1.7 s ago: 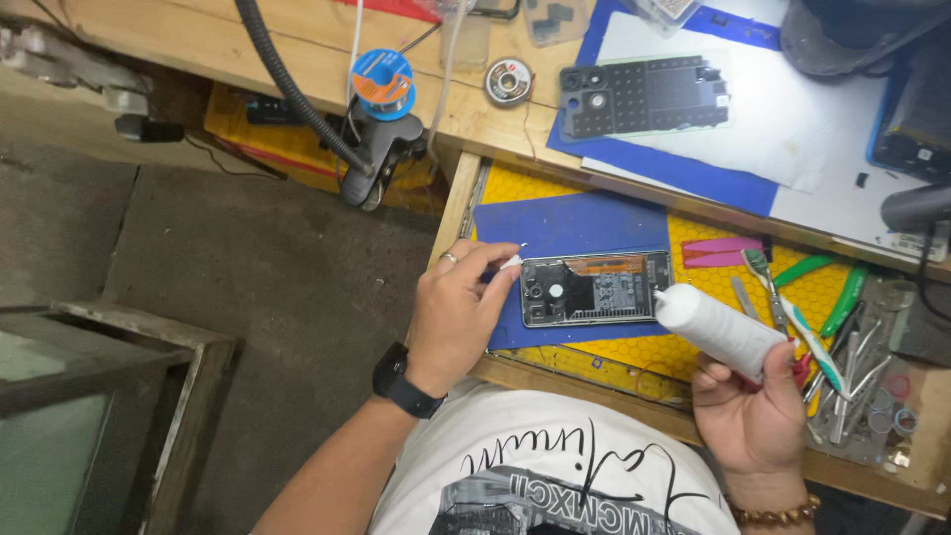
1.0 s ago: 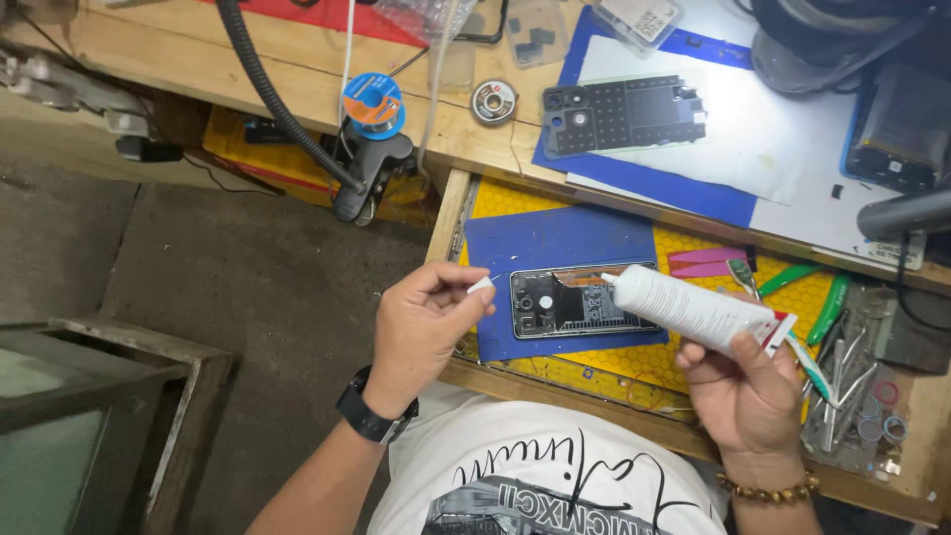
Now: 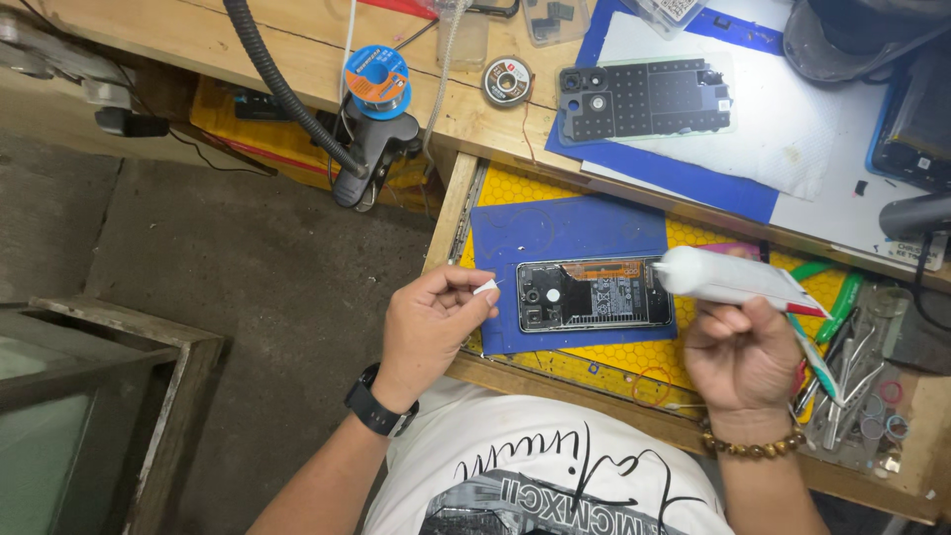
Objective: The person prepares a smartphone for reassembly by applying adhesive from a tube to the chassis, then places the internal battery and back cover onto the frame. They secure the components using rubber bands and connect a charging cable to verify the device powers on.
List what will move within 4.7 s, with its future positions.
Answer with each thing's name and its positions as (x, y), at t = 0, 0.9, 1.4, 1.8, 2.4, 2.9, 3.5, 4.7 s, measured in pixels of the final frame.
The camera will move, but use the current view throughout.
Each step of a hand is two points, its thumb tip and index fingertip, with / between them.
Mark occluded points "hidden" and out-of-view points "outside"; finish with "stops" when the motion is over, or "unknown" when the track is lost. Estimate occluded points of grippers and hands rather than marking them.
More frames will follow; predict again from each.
white and red adhesive tube: (734, 279) (806, 267) (782, 288) (769, 284) (771, 283) (765, 282) (752, 280) (729, 282)
small white tube cap with pin: (484, 288) (509, 302) stops
left hand: (491, 297)/(492, 282) (516, 310)/(512, 293) stops
right hand: (764, 300)/(743, 273) (820, 269)/(806, 256) (741, 288)/(790, 268) (725, 285)/(777, 260) (722, 285)/(775, 261) (716, 285)/(769, 263) (702, 284)/(758, 256) (677, 287)/(731, 254)

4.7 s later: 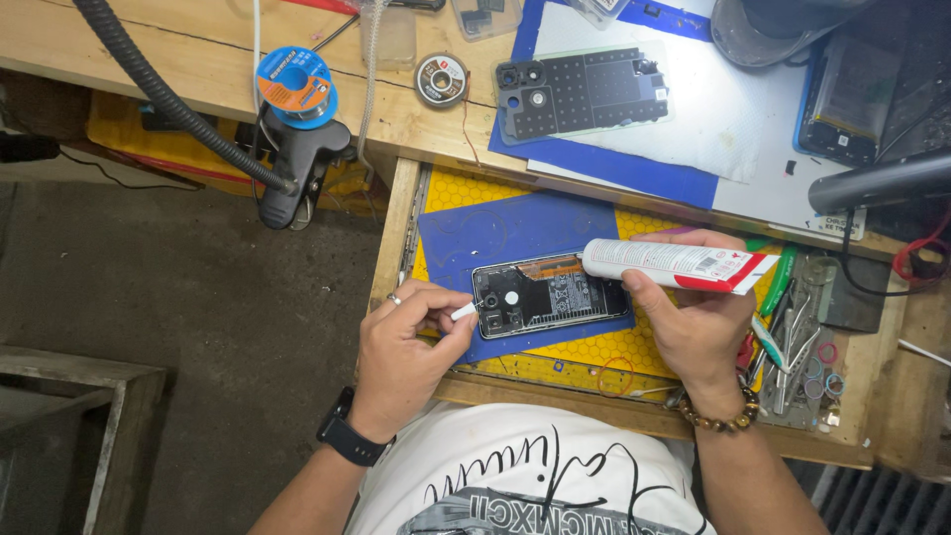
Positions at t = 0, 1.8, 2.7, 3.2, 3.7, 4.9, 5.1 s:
white and red adhesive tube: (676, 266) (721, 294) (748, 297) (742, 298) (740, 299) (720, 295) (717, 294)
small white tube cap with pin: (462, 312) (617, 305) (626, 316) (615, 312) stops
left hand: (469, 318)/(467, 301) (626, 309)/(627, 297) (634, 323)/(636, 305) (622, 320)/(622, 303) (622, 319)/(621, 304) (625, 323)/(626, 311) (625, 325)/(623, 312)
right hand: (627, 275)/(676, 238) (772, 290)/(727, 281) (778, 303)/(745, 280) (782, 296)/(739, 280) (780, 298)/(736, 282) (761, 289)/(722, 292) (757, 288)/(720, 290)

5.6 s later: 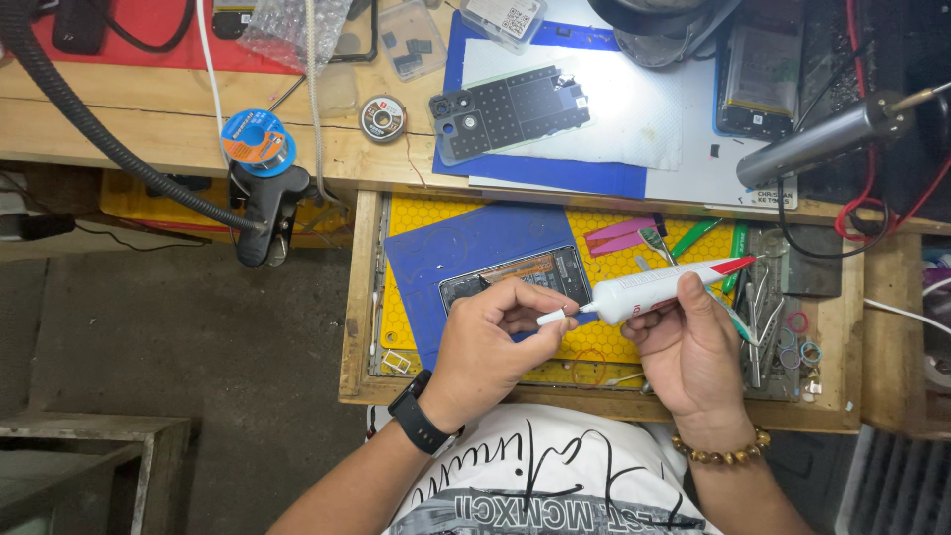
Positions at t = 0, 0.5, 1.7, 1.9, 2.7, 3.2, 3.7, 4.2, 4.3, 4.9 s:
white and red adhesive tube: (663, 288) (665, 294) (589, 343) (586, 345) (540, 311) (546, 313) (531, 322) stops
small white tube cap with pin: (551, 317) (544, 308) (621, 317) (623, 328) (610, 273) (574, 290) hidden hidden hidden hidden
left hand: (558, 321)/(560, 309) (553, 313)/(557, 298) (607, 319)/(622, 322) (609, 328)/(623, 333) (558, 344)/(544, 232) (535, 336)/(555, 248) (532, 349)/(540, 261) (542, 354)/(541, 262) (540, 353)/(540, 261) (538, 349)/(546, 255)
right hand: (697, 280)/(663, 284) (689, 296)/(660, 277) (614, 332)/(635, 302) (616, 339)/(634, 314) (611, 281)/(592, 261) (588, 291)/(582, 284) (582, 282)/(584, 274) (632, 268)/(615, 291) (642, 270)/(623, 293) (684, 281)/(671, 290)

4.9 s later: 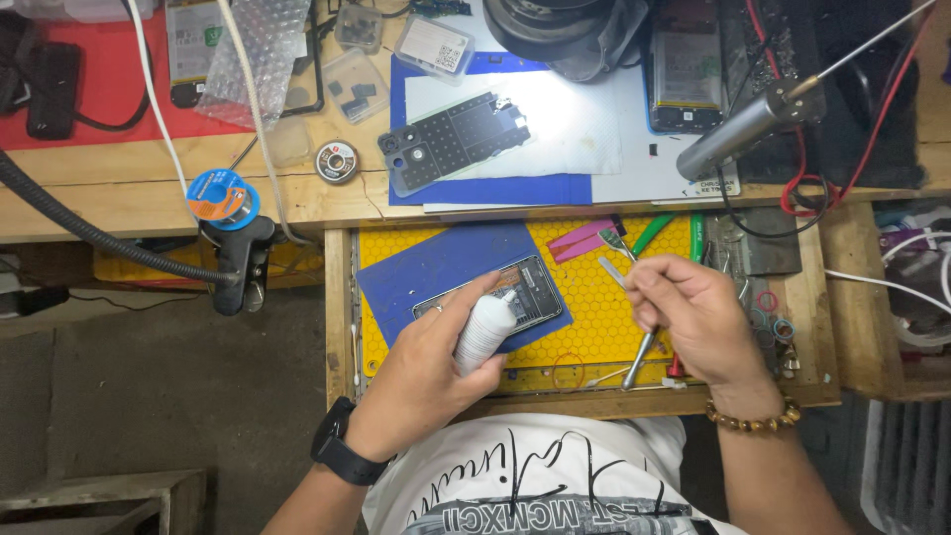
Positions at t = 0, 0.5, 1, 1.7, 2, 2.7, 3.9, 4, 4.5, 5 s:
white and red adhesive tube: (484, 330) (492, 337) (509, 344) (508, 351) (508, 351) (508, 351) (521, 346) (521, 344) (542, 343) (560, 337)
small white tube cap with pin: hidden (658, 299) (585, 294) (566, 302) (565, 303) (564, 304) (546, 326) (553, 316) (576, 323) (597, 313)
left hand: (498, 360)/(491, 270) (505, 365)/(507, 277) (519, 377)/(520, 288) (515, 376)/(518, 291) (514, 375)/(518, 291) (514, 375)/(518, 291) (514, 375)/(526, 290) (515, 372)/(524, 288) (533, 377)/(545, 290) (557, 375)/(572, 292)
right hand: (641, 278)/(631, 288) (654, 309)/(637, 287) (595, 294)/(590, 274) (583, 295)/(567, 289) (581, 297)/(566, 290) (580, 296)/(566, 288) (552, 319)/(547, 279) (558, 325)/(550, 278) (583, 326)/(591, 273) (605, 310)/(615, 256)

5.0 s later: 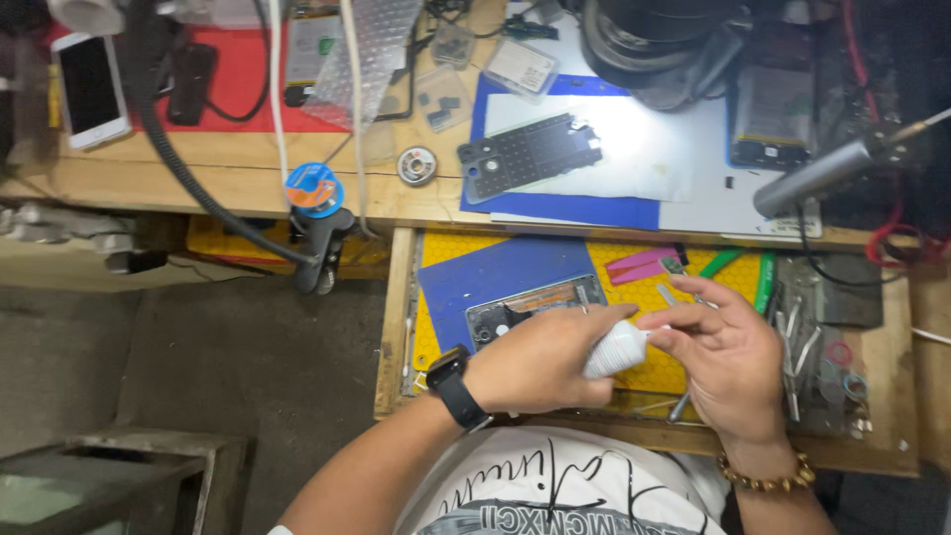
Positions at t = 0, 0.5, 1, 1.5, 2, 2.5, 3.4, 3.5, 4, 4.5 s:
white and red adhesive tube: (614, 351) (623, 335) (732, 362) outside outside hidden hidden hidden hidden hidden
small white tube cap with pin: (652, 334) (659, 262) (730, 281) hidden hidden hidden hidden hidden hidden hidden
mint green phone back cover with black inner side: (529, 156) (529, 156) (529, 156) (529, 156) (529, 156) (529, 156) (529, 156) (529, 156) (533, 166) (547, 209)
left hand: (606, 388)/(631, 309) (671, 332)/(658, 260) (775, 365)/(722, 283) (657, 423)/(665, 369) (497, 371)/(507, 335) (504, 282)/(537, 270) (717, 530)/(743, 439) (634, 423)/(654, 356) (515, 210)/(506, 143) (509, 249)/(529, 168)
right hand: (661, 332)/(678, 281) (758, 340)/(746, 358) (695, 422)/(736, 367) outside outside outside (754, 312)/(751, 288) (732, 332)/(736, 317) (681, 361)/(690, 349) (669, 332)/(669, 301)

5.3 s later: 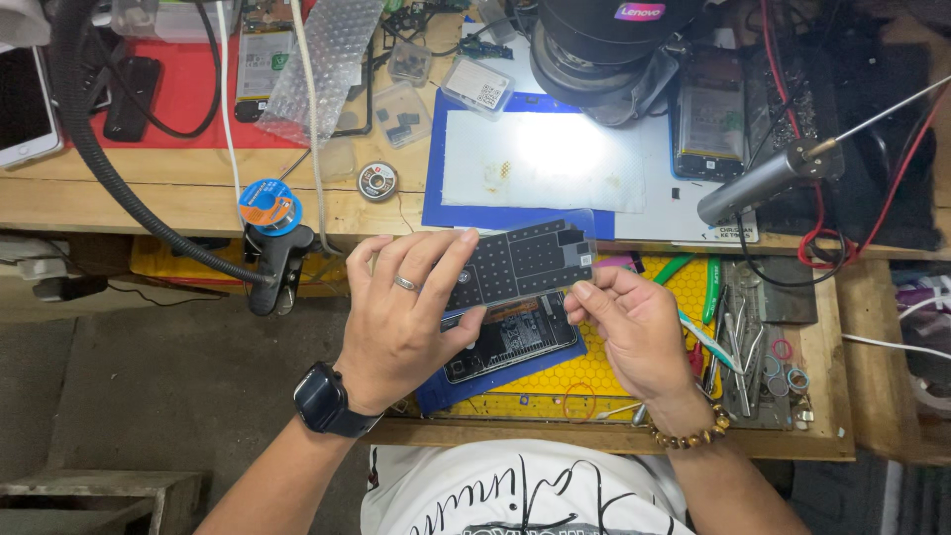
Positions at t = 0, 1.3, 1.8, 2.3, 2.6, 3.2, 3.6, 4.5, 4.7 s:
mint green phone back cover with black inner side: (505, 265) (520, 265) (509, 271) (548, 344) (516, 359) (533, 305) (535, 306) (509, 326) (503, 331)
left hand: (471, 308)/(471, 236) (481, 306)/(489, 251) (474, 309)/(473, 260) (493, 349)/(537, 366) (454, 365)/(466, 364) (434, 393)/(410, 297) (429, 379)/(420, 286) (426, 376)/(417, 336) (430, 387)/(422, 358)
right hand: (583, 288)/(574, 287) (594, 287)/(588, 283) (677, 303)/(676, 277) (611, 342)/(582, 338) (588, 390)/(551, 349) (571, 343)/(560, 270) (572, 348)/(571, 265) (549, 364)/(538, 313) (542, 370)/(531, 320)

